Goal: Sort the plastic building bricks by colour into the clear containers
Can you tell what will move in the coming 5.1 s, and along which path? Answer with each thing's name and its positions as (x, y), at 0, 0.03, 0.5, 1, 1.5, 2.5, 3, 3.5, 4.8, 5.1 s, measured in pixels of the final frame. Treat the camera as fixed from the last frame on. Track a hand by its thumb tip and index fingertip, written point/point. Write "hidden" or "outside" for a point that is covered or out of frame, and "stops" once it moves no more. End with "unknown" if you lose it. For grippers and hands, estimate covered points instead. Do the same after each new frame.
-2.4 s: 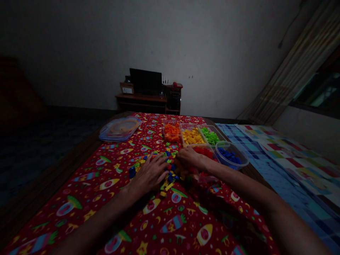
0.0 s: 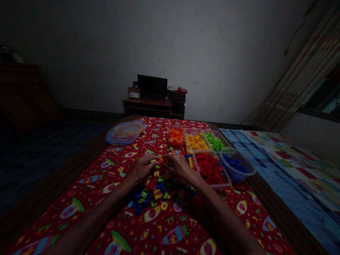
orange bricks: (162, 161) (162, 161) (179, 131) hidden hidden hidden hidden hidden hidden hidden
handful of green bricks: hidden hidden hidden hidden (165, 163) (166, 161) (186, 152) hidden hidden hidden
left hand: (159, 161)/(161, 161) (160, 161)/(161, 160) (146, 155)/(148, 152) (157, 166)/(160, 159) (157, 165)/(161, 162) (162, 164)/(162, 169) (158, 164)/(159, 166) (164, 184)/(165, 182) (167, 148)/(169, 149) (173, 150)/(174, 152)
right hand: (166, 166)/(162, 164) (167, 166)/(163, 164) (178, 132)/(179, 132) (172, 165)/(171, 163) (171, 167)/(166, 164) (166, 166)/(163, 161) (182, 149)/(183, 157) unknown

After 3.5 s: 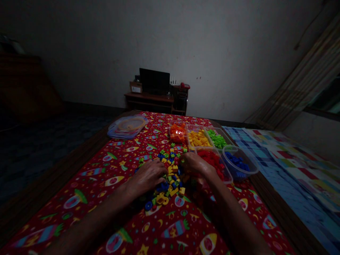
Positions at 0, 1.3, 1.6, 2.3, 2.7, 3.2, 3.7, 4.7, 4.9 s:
handful of green bricks: hidden hidden hidden hidden (173, 149) (175, 149) (174, 154) (220, 136) hidden
left hand: (165, 179)/(166, 177) (169, 144)/(171, 145) (174, 146)/(176, 148) (169, 143)/(169, 142) (171, 149)/(174, 147) (168, 151)/(171, 150) (172, 153)/(176, 139) (158, 141)/(162, 136) (155, 139)/(159, 136)

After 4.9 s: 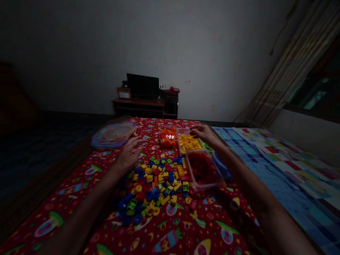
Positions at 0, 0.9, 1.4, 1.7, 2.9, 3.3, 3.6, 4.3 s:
pile of mixed-colour bricks: (154, 186) (153, 175) (148, 186) stops
handful of blue bricks: hidden hidden hidden hidden (141, 170) (156, 168) (164, 173) (226, 157)
left hand: (143, 146)/(147, 142) (151, 188)/(152, 171) (143, 159)/(146, 156) (140, 168)/(146, 163) (140, 173)/(144, 166) (148, 170)/(153, 161) (161, 172)/(166, 161) (143, 157)/(146, 153)
right hand: (192, 131)/(188, 131) (162, 195)/(154, 185) (174, 164)/(169, 157) (168, 172)/(167, 171) (155, 188)/(148, 182) (159, 164)/(155, 166) (158, 162)/(157, 164) (220, 146)/(219, 143)

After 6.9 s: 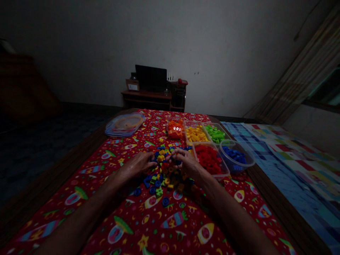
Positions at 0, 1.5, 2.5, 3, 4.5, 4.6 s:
left hand: (156, 162)/(152, 163) (160, 149)/(164, 144) (146, 153)/(148, 150) (162, 160)/(165, 157) (159, 148)/(161, 150) (165, 153)/(166, 150)
right hand: (172, 157)/(173, 155) (170, 156)/(170, 155) (183, 151)/(178, 149) (176, 152)/(171, 150) (167, 149)/(164, 155) unknown

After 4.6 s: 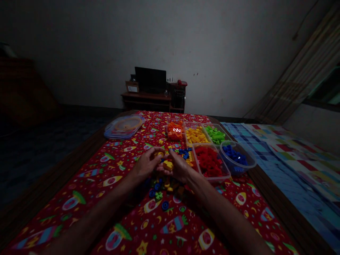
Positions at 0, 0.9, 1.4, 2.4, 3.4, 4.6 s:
handful of yellow bricks: (167, 164) (189, 134) hidden hidden hidden hidden
left hand: (164, 155)/(166, 153) (142, 151)/(145, 150) (144, 165)/(148, 156) (156, 159)/(158, 154) (163, 160)/(165, 152) (156, 161)/(158, 157)

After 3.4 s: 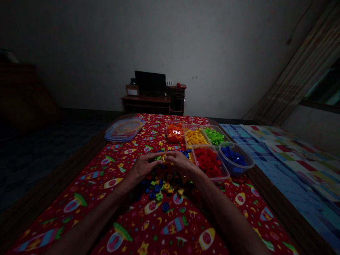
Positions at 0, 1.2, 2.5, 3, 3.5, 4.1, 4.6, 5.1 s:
handful of yellow bricks: (163, 158) hidden (162, 165) (192, 136) hidden hidden hidden hidden
left hand: (164, 162)/(165, 154) (157, 163)/(158, 159) (164, 161)/(161, 152) (150, 152)/(153, 150) (150, 162)/(152, 153) (167, 154)/(171, 154) (161, 161)/(165, 158) (154, 153)/(156, 154)
right hand: (164, 159)/(160, 157) (167, 153)/(165, 155) (161, 170)/(156, 166) (193, 130)/(191, 125) (160, 147)/(158, 143) (180, 158)/(166, 157) (178, 167)/(177, 165) (180, 163)/(179, 163)

